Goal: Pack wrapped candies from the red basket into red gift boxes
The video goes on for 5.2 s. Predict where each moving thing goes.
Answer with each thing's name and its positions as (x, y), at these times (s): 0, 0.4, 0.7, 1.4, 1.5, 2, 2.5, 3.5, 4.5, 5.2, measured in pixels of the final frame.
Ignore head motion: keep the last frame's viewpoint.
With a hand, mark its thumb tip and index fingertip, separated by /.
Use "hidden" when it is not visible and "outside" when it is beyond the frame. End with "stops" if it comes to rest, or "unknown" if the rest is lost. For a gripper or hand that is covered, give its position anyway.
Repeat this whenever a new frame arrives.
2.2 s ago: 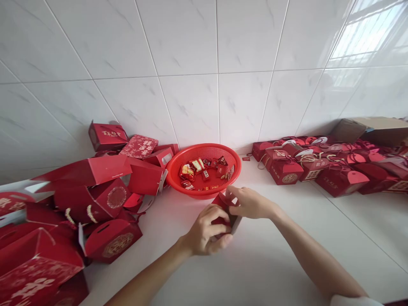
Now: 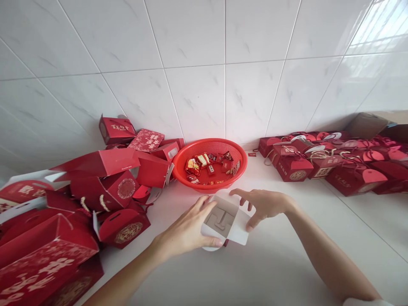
small red gift box with white interior: (224, 221) (223, 214) (224, 216) (218, 215) stops
bunch of red wrapped candies: hidden hidden hidden hidden hidden hidden hidden hidden (227, 161) (233, 151)
left hand: (220, 242)/(220, 203) (219, 232)/(219, 210) (219, 222)/(219, 212) (202, 160)/(204, 157) (203, 161)/(204, 156) (204, 157)/(208, 158) (203, 171)/(203, 166) (210, 151)/(207, 157) (211, 162)/(212, 161) (226, 164)/(228, 166)
right hand: (245, 233)/(229, 195) (245, 222)/(232, 189) (243, 212)/(233, 191) (221, 166)/(219, 167) (221, 164)/(219, 164) (223, 158)/(222, 155) (223, 156)/(222, 154) (223, 154)/(224, 153) (222, 157)/(224, 151) (233, 147)/(238, 150)

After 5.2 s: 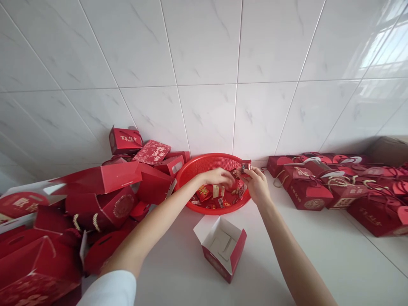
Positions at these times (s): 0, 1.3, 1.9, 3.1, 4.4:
right hand: (243, 168)/(247, 171) (246, 167)/(251, 171) (251, 165)/(252, 171) (248, 166)/(248, 169) (247, 166)/(248, 169)

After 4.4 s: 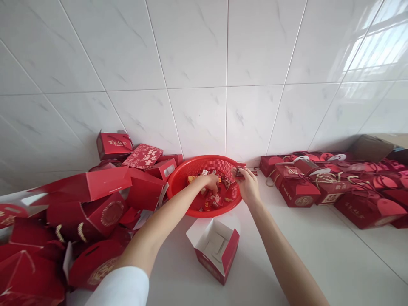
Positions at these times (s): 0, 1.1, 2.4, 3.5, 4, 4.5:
bunch of red wrapped candies: (238, 173) (230, 169) stops
left hand: (215, 196)/(215, 192) (228, 167)/(223, 168) (205, 186)/(210, 186) unknown

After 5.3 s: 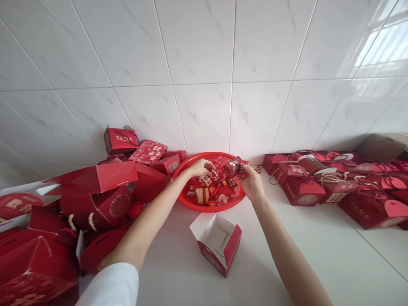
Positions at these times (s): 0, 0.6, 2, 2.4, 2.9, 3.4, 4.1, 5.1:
left hand: (210, 176)/(215, 171) (214, 205)/(220, 197) unknown

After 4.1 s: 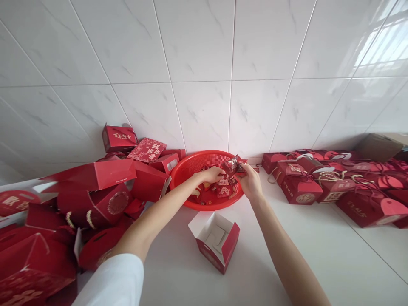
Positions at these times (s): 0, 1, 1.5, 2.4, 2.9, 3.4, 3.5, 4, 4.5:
left hand: (223, 179)/(220, 182) (205, 178)/(207, 176) unknown

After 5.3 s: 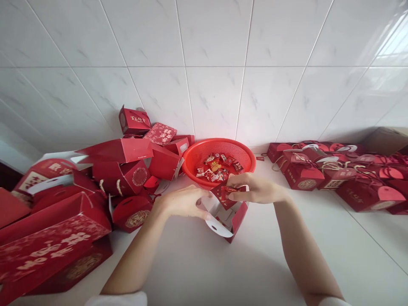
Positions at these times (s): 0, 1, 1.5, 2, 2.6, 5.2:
small red gift box with white interior: (225, 216) (227, 218) (232, 222) (230, 223) (243, 212) hidden
bunch of red wrapped candies: (225, 195) (226, 218) hidden hidden hidden hidden
left hand: (211, 219)/(212, 203) (213, 223)/(214, 200) (229, 253)/(237, 233) (227, 226)/(230, 211) (246, 209)/(244, 204) (129, 94)/(124, 101)
right hand: (228, 198)/(233, 203) (240, 201)/(230, 191) (241, 216)/(238, 198) (243, 214)/(237, 210) (240, 220)/(244, 201) unknown

